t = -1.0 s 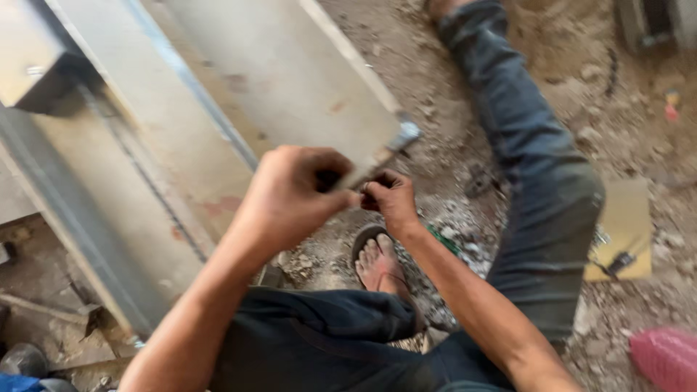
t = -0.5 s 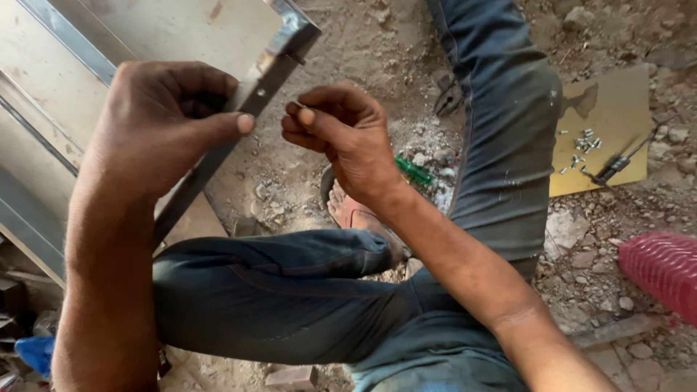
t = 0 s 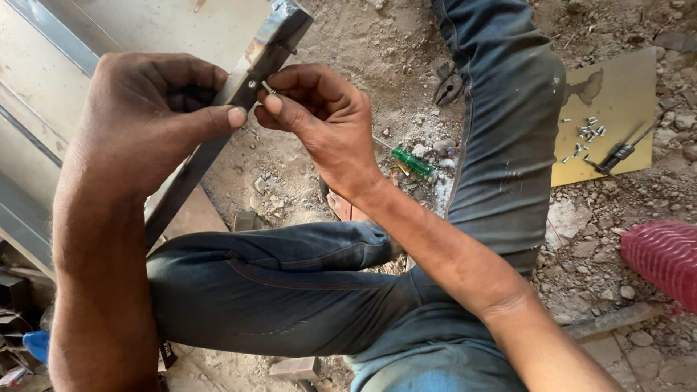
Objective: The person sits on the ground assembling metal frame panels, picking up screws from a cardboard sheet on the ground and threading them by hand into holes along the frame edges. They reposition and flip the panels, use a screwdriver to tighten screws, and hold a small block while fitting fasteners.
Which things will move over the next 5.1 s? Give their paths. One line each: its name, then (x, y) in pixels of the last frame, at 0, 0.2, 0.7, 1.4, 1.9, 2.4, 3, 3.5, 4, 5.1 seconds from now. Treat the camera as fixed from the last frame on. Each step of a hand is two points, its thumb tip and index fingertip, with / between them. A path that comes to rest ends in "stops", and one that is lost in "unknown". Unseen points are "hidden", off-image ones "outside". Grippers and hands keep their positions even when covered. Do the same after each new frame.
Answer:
metal frame panel: (103, 44) (98, 43) (88, 51) (85, 53) (85, 52) (91, 55) (88, 57) (80, 59) (67, 50) (64, 51)
small silver screw: (267, 88) (257, 88) (250, 85) (245, 86) (246, 85) (249, 87) (244, 85) (242, 83) hidden hidden
left hand: (240, 118)/(223, 86) (239, 117)/(224, 86) (234, 114)/(225, 91) (235, 114)/(225, 88) (233, 113)/(224, 87) (234, 116)/(221, 88) (230, 114)/(220, 88) (232, 113)/(224, 87) (234, 111)/(230, 87) (239, 112)/(237, 90)
right hand: (278, 103)/(274, 84) (270, 105)/(265, 85) (256, 96)/(257, 83) (251, 97)/(255, 83) (247, 94)/(253, 87) (258, 94)/(260, 83) (246, 90)/(252, 82) (246, 89)/(255, 85) (243, 85)/(258, 88) (254, 87)/(263, 85)

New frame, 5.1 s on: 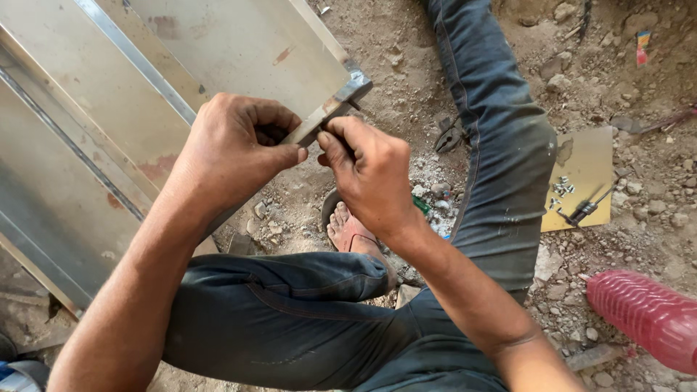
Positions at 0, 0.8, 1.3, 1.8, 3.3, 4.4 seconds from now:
left hand: (299, 154)/(297, 134) (299, 153)/(295, 133) (299, 152)/(297, 133) (301, 152)/(296, 131) (304, 144)/(303, 118) (298, 148)/(301, 125)

